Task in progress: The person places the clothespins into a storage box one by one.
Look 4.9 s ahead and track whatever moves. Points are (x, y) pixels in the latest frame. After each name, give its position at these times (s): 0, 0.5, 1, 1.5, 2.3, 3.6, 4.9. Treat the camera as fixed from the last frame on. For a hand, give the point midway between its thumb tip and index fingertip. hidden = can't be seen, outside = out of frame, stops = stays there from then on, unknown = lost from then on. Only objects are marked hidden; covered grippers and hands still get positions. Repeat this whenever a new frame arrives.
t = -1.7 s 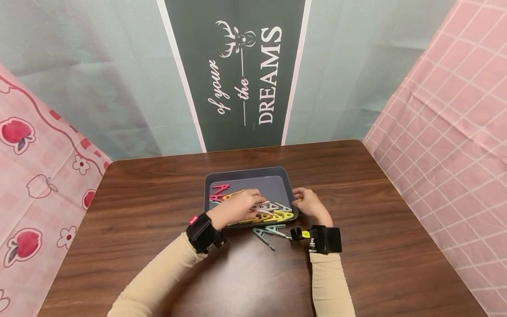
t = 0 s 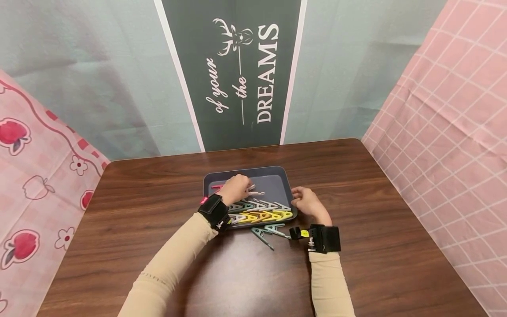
dark green clothespin: (261, 234) (261, 234) (261, 234) (261, 234) (261, 234) (266, 239) (267, 244)
left hand: (254, 193) (253, 193) (253, 194) (262, 197) (275, 217) (269, 238) (270, 242)

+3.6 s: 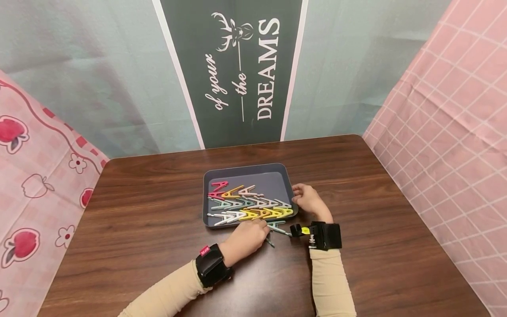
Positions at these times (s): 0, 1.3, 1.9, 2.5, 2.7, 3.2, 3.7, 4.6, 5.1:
dark green clothespin: (267, 238) (268, 243) (267, 218) (270, 201) (269, 195) (269, 186) (270, 180) (270, 189) (270, 190)
left hand: (269, 236) (270, 240) (271, 223) (273, 202) (273, 197) (271, 185) (272, 180) (274, 187) (272, 189)

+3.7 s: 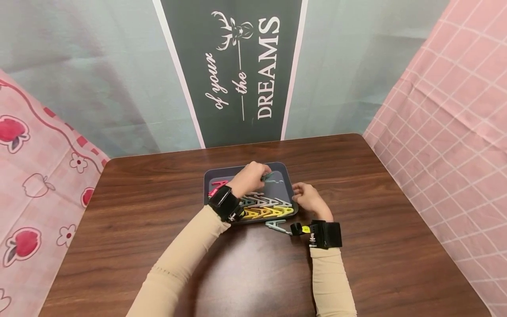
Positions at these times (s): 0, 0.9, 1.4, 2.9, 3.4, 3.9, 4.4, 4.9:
dark green clothespin: (270, 179) (270, 188) (270, 189) hidden (267, 190) stops
light blue clothespin: (276, 225) (276, 225) (276, 225) (276, 225) (276, 225) (281, 228) (285, 231) (283, 236)
left hand: (272, 179) (274, 186) (272, 188) (287, 195) (292, 213) (295, 229) (290, 232) (286, 235)

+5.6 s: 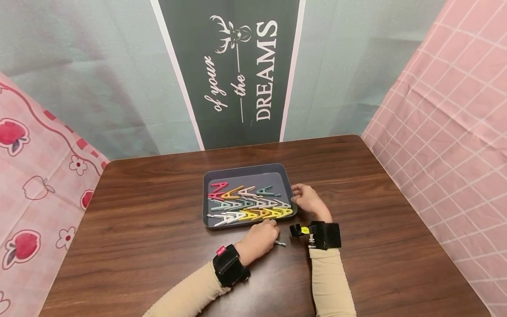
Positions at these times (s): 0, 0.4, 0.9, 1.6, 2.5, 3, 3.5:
light blue clothespin: (277, 240) (275, 232) (275, 224) (267, 200) (264, 183) (264, 176) (264, 177)
left hand: (279, 240) (278, 233) (277, 225) (273, 200) (268, 183) (267, 174) (267, 177)

